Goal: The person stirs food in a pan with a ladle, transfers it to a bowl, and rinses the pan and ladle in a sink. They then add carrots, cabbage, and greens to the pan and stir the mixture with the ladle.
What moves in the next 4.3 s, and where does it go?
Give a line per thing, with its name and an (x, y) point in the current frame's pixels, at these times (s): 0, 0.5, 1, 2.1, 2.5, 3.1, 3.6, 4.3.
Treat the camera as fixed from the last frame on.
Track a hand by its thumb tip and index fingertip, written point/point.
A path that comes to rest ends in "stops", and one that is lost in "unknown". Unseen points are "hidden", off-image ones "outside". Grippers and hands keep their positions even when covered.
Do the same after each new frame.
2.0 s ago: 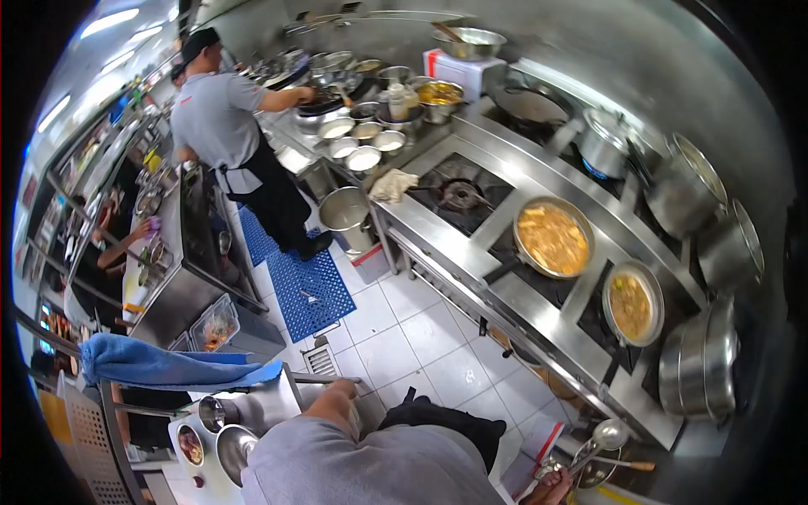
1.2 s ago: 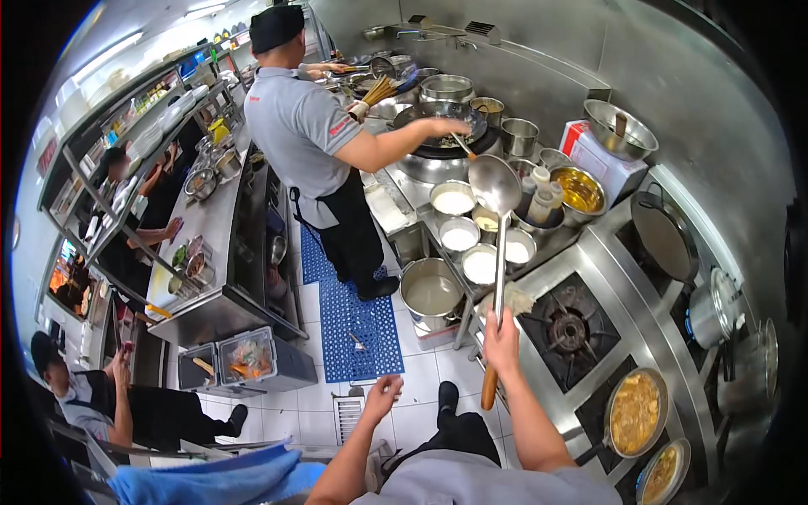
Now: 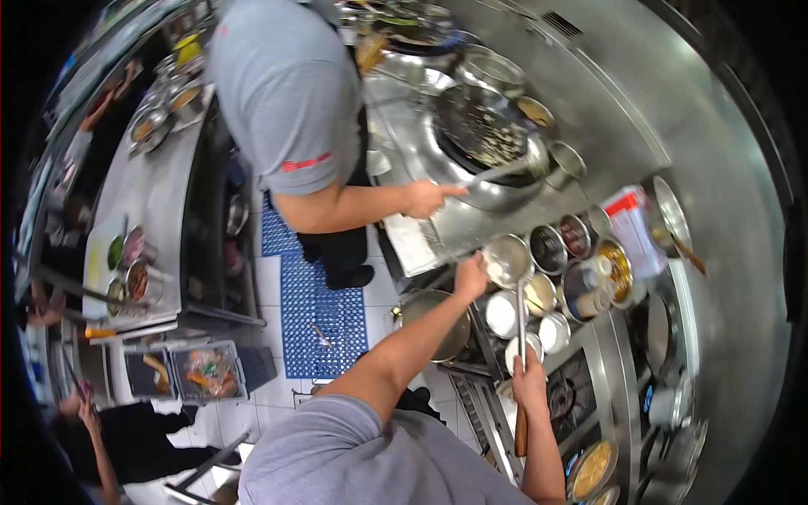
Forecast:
steel ladle with wooden handle: (521, 322) (532, 323) (531, 320) (530, 324) (537, 316) (531, 325) (544, 319) (534, 321)
left hand: (487, 265)/(485, 263) (485, 263)/(483, 263) (495, 278)/(491, 282) (488, 271)/(486, 274) (490, 275)/(482, 282) (483, 262)/(479, 259) (489, 274)/(488, 280) (480, 261)/(481, 264)
right hand: (519, 358)/(526, 343) (533, 359)/(537, 343) (529, 357)/(540, 338) (531, 367)/(539, 347) (535, 358)/(547, 338) (536, 367)/(542, 347) (543, 361)/(552, 341) (539, 362)/(544, 346)

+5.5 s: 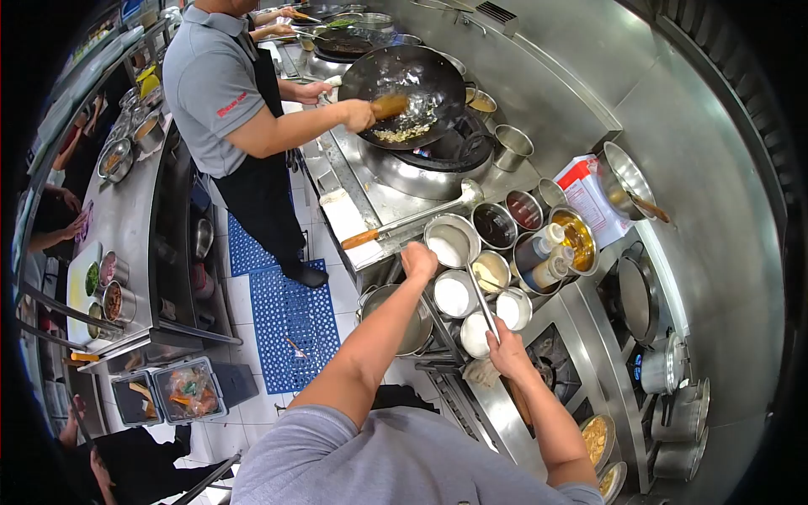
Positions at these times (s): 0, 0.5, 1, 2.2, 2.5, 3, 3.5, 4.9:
steel ladle with wooden handle: (481, 298) (495, 286) (490, 292) (471, 297) (476, 304) (498, 292) (489, 305) outside
left hand: (427, 253)/(428, 255) (413, 244)/(413, 252) (307, 430)/(300, 426) (281, 382)/(278, 389) (289, 392)/(287, 398) (327, 441)/(325, 445) (339, 461)/(337, 466) (423, 487)/(411, 486)
right hand: (490, 334)/(494, 318) (509, 330)/(513, 312) (497, 328)/(501, 309) (471, 328)/(480, 314) (479, 327)/(477, 324) (498, 327)/(506, 306) (487, 328)/(484, 319) outside

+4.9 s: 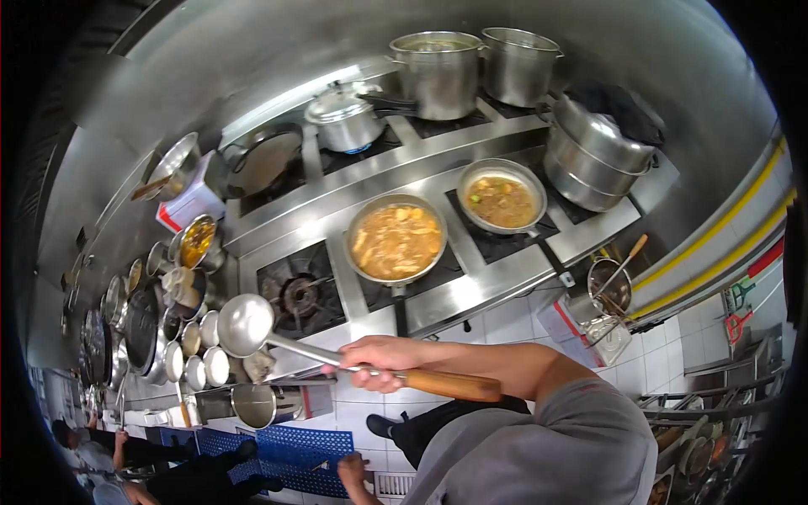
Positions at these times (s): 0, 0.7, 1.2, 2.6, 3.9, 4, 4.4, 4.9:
steel ladle with wooden handle: (322, 355) (559, 225) (575, 208) (574, 205) (564, 240) (553, 239) (551, 218) (559, 217)
left hand: (358, 452)/(362, 457) (556, 249)/(559, 258) (534, 258)/(527, 270) (560, 269)/(552, 279) (544, 272)/(529, 278) (542, 273)/(527, 279) (537, 265)/(526, 276) (540, 262)/(536, 274)
right hand: (342, 368)/(327, 375) (569, 246)/(559, 242) (585, 227)/(578, 225) (591, 230)/(580, 216) (576, 265)/(571, 252) (569, 266)/(561, 261) (572, 250)/(568, 229) (577, 244)/(573, 227)

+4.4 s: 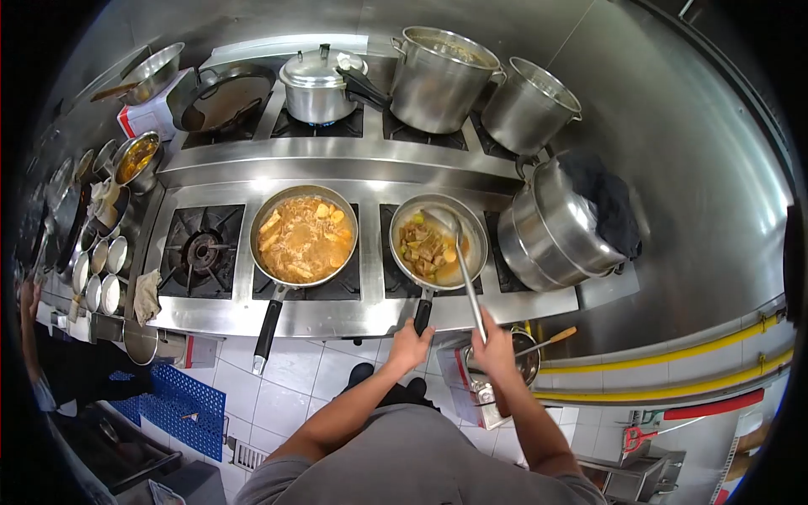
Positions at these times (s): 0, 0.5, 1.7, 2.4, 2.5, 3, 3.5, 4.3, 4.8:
steel ladle with wooden handle: (470, 288) (482, 287) (470, 287) (497, 304) (493, 310) (458, 296) (472, 273) (483, 274) (471, 275)
beige wiping cloth: (146, 295) (146, 295) (146, 295) (146, 295) (146, 295) (146, 295) (146, 295) (182, 301) (292, 310)
left hand: (433, 328)/(419, 332) (436, 327)/(428, 336) (433, 318)/(426, 333) (449, 325)/(431, 332) (453, 325)/(435, 334) (439, 311)/(439, 328) (315, 388)/(322, 395) (193, 323)/(189, 309) (303, 328)/(290, 309)
right hand: (477, 331)/(483, 307) (488, 324)/(492, 303) (468, 325)/(478, 304) (497, 330)/(498, 321) (492, 336)/(489, 335) (465, 336)/(472, 314) (478, 309)/(486, 282) (501, 342)/(513, 324) (489, 339)/(494, 326)

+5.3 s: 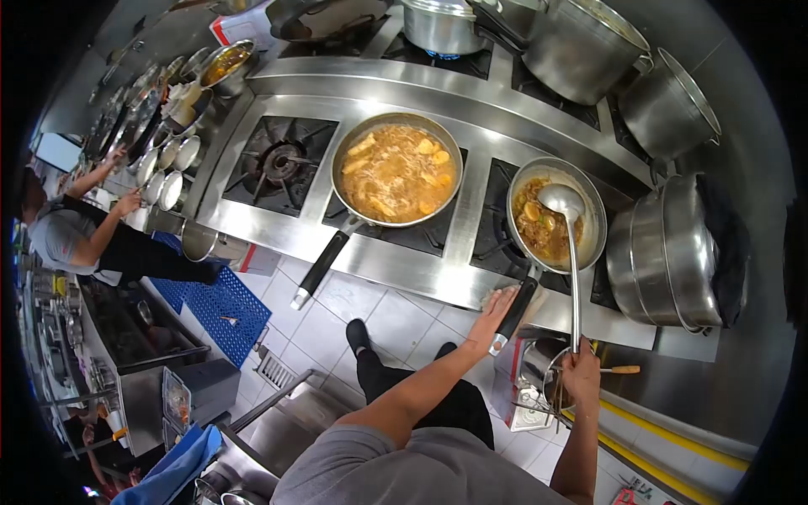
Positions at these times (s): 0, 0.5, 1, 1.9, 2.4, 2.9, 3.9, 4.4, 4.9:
steel ladle with wooden handle: (574, 278) (573, 265) (582, 287) (597, 317) (564, 296) (588, 292) (556, 287) (583, 277) (589, 306)
beige wiping cloth: (511, 300) (255, 212) (200, 190) (208, 204) stops
left hand: (513, 322)/(519, 299) (251, 228)/(242, 212) (205, 197)/(191, 186) (556, 314)/(541, 329) (531, 303)/(517, 320) (533, 313)/(519, 320) (484, 303)/(499, 320) (461, 297)/(469, 294) (463, 301)/(461, 297)
right hand: (572, 356)/(582, 338) (573, 336)/(582, 315) (555, 351)/(565, 349) (584, 366)/(583, 364) (546, 366)/(552, 356) (587, 349)/(598, 338) (532, 352)/(543, 345) (591, 336)/(600, 323) (578, 364)/(573, 368)

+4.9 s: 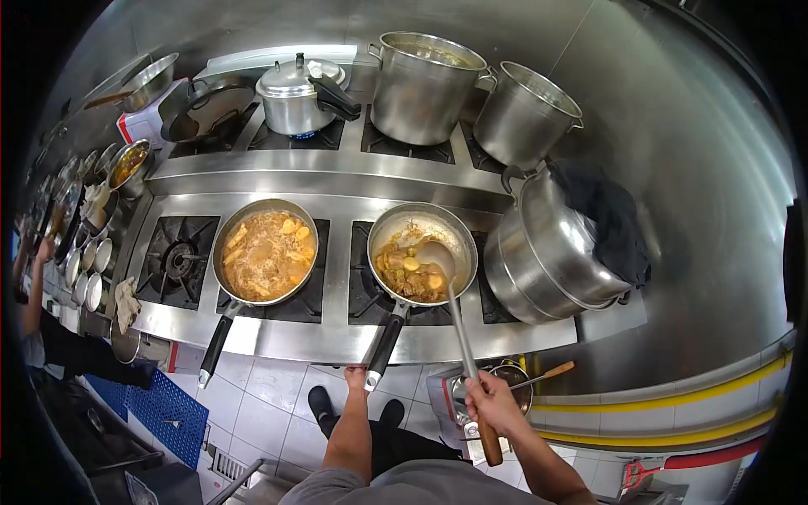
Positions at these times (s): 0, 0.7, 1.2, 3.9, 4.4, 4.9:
steel ladle with wooden handle: (460, 328) (450, 309) (410, 351) hidden outside outside
black-handled frying pan with meat and green vegetables: (422, 255) (422, 255) (422, 255) hidden outside outside
left hand: (362, 360)/(360, 356) (370, 358)/(388, 372) (370, 368)/(363, 355) unknown
right hand: (467, 384)/(466, 389) (465, 364)/(470, 350) (388, 408)/(398, 406) unknown

